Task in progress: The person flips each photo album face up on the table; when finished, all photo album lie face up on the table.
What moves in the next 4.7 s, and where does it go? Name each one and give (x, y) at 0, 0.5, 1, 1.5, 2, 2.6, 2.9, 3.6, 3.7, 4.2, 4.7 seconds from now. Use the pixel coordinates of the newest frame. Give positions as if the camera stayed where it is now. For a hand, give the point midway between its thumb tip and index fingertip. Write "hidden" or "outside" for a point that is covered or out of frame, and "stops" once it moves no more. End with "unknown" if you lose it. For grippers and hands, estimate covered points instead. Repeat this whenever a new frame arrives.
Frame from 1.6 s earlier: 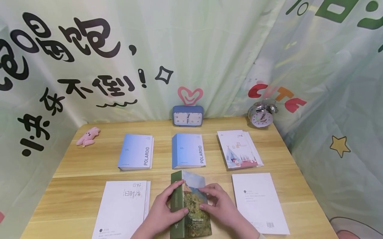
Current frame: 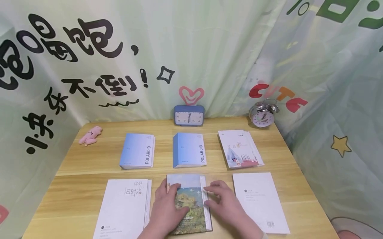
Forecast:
white photo album with handwritten title: (260, 202) (260, 202) (260, 202) (261, 202) (263, 198) (265, 199) stops
left hand: (188, 198) (229, 199) (251, 207) (258, 213) (257, 215) (264, 207) (273, 205) (274, 204) (274, 204) (272, 203) (270, 202)
right hand: (207, 196) (258, 181) (283, 188) (282, 189) (281, 183) (280, 187) (279, 188) (279, 186) (279, 186) (277, 186) (273, 191)

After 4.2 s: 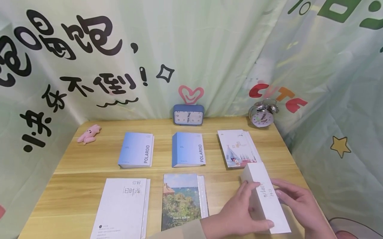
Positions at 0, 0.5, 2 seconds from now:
white photo album with handwritten title: (265, 198) (264, 197) (255, 201)
left hand: (271, 203) (269, 202) (262, 202)
right hand: (276, 186) (272, 192) (266, 194)

